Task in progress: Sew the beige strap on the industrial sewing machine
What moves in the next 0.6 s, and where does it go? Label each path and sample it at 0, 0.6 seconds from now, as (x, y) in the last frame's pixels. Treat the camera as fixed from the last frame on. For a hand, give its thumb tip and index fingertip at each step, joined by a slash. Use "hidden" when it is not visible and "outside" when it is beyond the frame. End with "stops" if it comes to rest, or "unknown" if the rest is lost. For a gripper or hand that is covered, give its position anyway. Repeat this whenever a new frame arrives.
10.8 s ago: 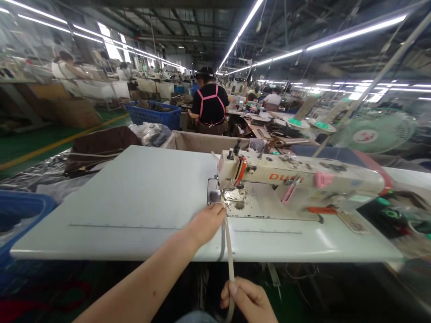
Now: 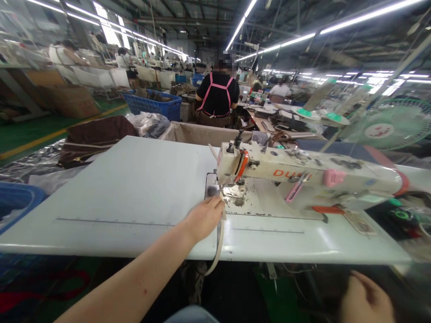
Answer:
right hand: (332, 270)/(325, 267) (210, 272)/(211, 270)

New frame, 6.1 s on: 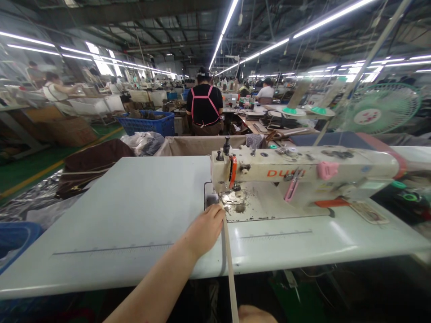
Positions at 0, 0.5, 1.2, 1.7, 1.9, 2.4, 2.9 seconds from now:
beige strap: (228, 249) (229, 248) (232, 255) (231, 263) (235, 260) stops

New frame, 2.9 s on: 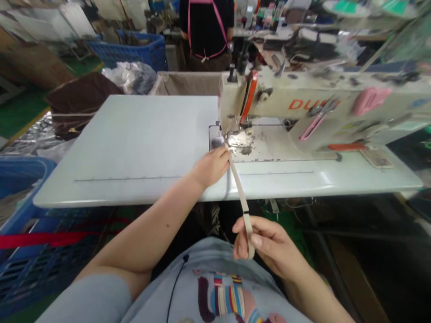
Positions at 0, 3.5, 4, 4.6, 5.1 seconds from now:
beige strap: (240, 188) (238, 186) (237, 187) (235, 181) (231, 187)
right hand: (251, 237)/(235, 233) (242, 227)/(236, 243) unknown

